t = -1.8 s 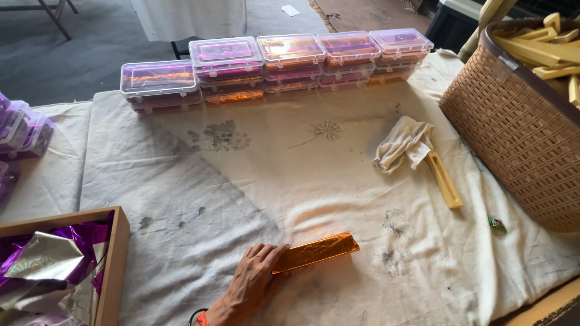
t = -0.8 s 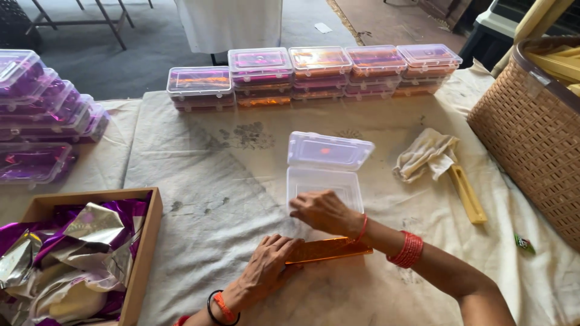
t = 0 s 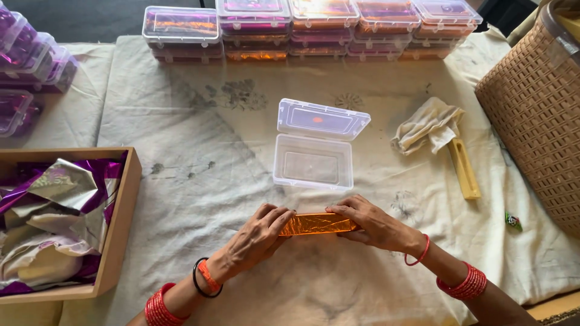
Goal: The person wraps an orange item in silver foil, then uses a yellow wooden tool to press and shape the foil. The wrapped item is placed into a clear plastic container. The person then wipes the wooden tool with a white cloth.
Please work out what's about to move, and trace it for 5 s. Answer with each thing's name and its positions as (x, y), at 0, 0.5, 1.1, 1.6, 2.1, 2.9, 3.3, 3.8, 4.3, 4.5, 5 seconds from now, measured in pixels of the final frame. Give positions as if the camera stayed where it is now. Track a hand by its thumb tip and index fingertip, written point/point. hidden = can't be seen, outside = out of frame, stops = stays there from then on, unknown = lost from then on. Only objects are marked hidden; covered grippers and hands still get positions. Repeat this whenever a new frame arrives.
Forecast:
orange foil-wrapped bar: (316, 224) (321, 163) (320, 148) (323, 147) (326, 142) (317, 130) (317, 137) stops
left hand: (285, 236)/(291, 210) (291, 171)/(294, 148) (294, 162)/(296, 142) (285, 156)/(296, 141) (293, 157)/(294, 139) (291, 149)/(288, 122) (293, 151)/(282, 127) (276, 134)/(269, 123) (279, 134)/(272, 122) (272, 129)/(267, 118) (269, 131)/(280, 130)
right hand: (341, 238)/(327, 209) (339, 180)/(332, 156) (338, 168)/(333, 145) (333, 165)/(331, 144) (334, 162)/(336, 136) (338, 149)/(346, 131) (342, 152)/(346, 133) (351, 139)/(343, 133) (349, 141)/(345, 132) (358, 136)/(363, 117) (376, 141)/(363, 136)

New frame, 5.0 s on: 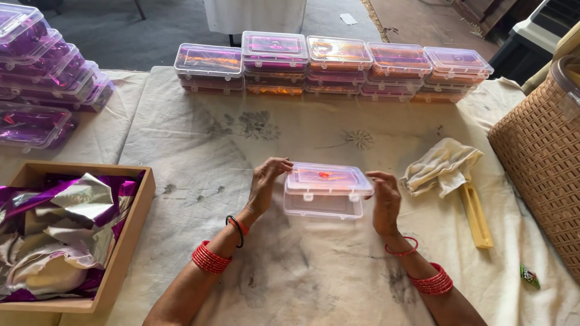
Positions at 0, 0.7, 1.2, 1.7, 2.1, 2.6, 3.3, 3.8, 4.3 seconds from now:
orange foil-wrapped bar: (324, 184) (324, 184) (318, 162) (282, 104) stops
clear plastic hinged container: (325, 189) (332, 179) (320, 168) (281, 104) stops
left hand: (278, 165)/(289, 164) (324, 216)/(316, 181) (308, 195)/(318, 185) (280, 136)/(287, 121) (367, 202)/(371, 181) (365, 209)/(367, 206) (360, 208)/(364, 205) (363, 208)/(365, 206) (360, 203)/(361, 200)
right hand: (384, 183)/(371, 176) (379, 177)/(374, 166) (382, 173)/(370, 165) (371, 171)/(359, 165) (378, 165)/(366, 161) (496, 136)/(501, 111) outside outside outside

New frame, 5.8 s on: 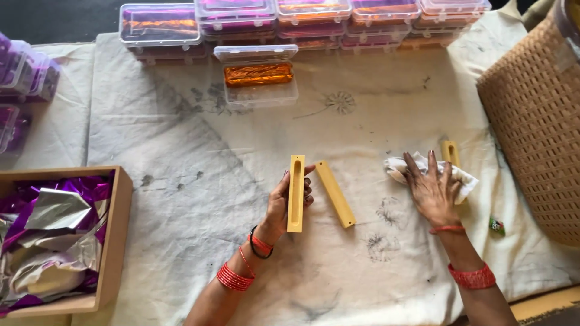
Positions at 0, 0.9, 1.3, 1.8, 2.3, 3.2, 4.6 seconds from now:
white cloth: (430, 176) (280, 202) (284, 170) (288, 155) (287, 161) (271, 226) (262, 237)
left hand: (287, 170)/(310, 166) (282, 175)/(289, 155) (285, 180)/(299, 173) (287, 180)/(304, 173) (281, 178)/(293, 157) (286, 177)/(294, 155) (276, 170)/(310, 172)
right hand: (405, 176)/(410, 153) (298, 213)/(298, 202) (300, 180)/(296, 174) (306, 174)/(301, 163) (323, 178)/(310, 168) (302, 214)/(292, 210) (289, 240)/(274, 237)

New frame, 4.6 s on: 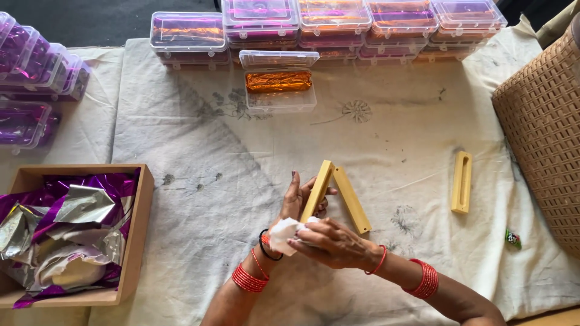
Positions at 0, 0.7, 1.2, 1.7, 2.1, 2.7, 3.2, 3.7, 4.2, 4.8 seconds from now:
white cloth: (289, 235) (313, 187) (310, 194) (350, 173) (308, 199) (326, 162) (312, 193) (330, 169) (303, 175) (338, 170)
yellow slotted wooden block: (316, 193) (317, 196) (319, 198) (304, 190) (309, 193) (311, 198) (291, 181) (301, 187) (305, 191) (308, 188)
left hand: (295, 173)/(328, 176) (281, 171)/(329, 174) (286, 169)/(333, 175) (303, 176)/(317, 170) (305, 183)/(317, 173) (312, 184)/(322, 175) (292, 173)/(291, 154) (293, 172)/(305, 160) (300, 177)/(316, 172) (301, 176)/(316, 172)
right hand: (307, 242)/(294, 238) (327, 195)/(320, 176) (330, 196)/(321, 182) (364, 169)/(355, 154) (320, 202)/(307, 191) (336, 178)/(326, 163) (320, 224)/(311, 195) (341, 185)/(336, 174) (323, 189)/(304, 177) (351, 171)/(343, 154)

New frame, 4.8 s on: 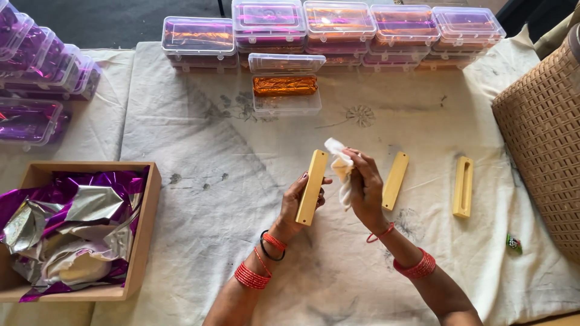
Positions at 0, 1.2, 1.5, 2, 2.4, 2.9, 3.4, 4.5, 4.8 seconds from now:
white cloth: (342, 168) (320, 168) (298, 209) (301, 198) (319, 165) (345, 166) (313, 172) (300, 211) (331, 177)
right hand: (354, 169)/(347, 153) (330, 191)/(317, 180) (315, 216)/(306, 204) (318, 213)/(306, 201) (332, 186)/(319, 173) (356, 166)/(348, 153) (330, 192)/(315, 179) (315, 218)/(294, 222) (328, 193)/(327, 190)

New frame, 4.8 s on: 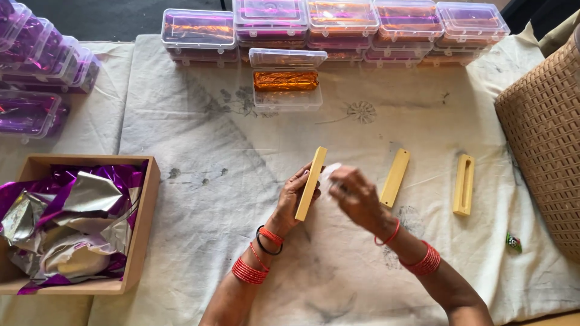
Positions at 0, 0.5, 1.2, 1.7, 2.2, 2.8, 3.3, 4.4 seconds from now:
white cloth: (331, 174) (295, 218) (330, 151) (299, 201) (304, 194) (309, 203) (324, 181) (330, 176)
left hand: (306, 170)/(317, 160) (307, 174)/(317, 162) (311, 177)/(322, 169) (295, 166)/(317, 159) (301, 167)/(320, 159) (305, 172)/(321, 160) (307, 174)/(321, 162) (311, 177)/(322, 165)
right hand: (327, 191)/(327, 188) (305, 220)/(299, 217) (334, 174)/(325, 169) (312, 207)/(306, 200) (312, 206)/(310, 198) (314, 214)/(307, 208) (330, 197)/(318, 192) (336, 186)/(329, 181)

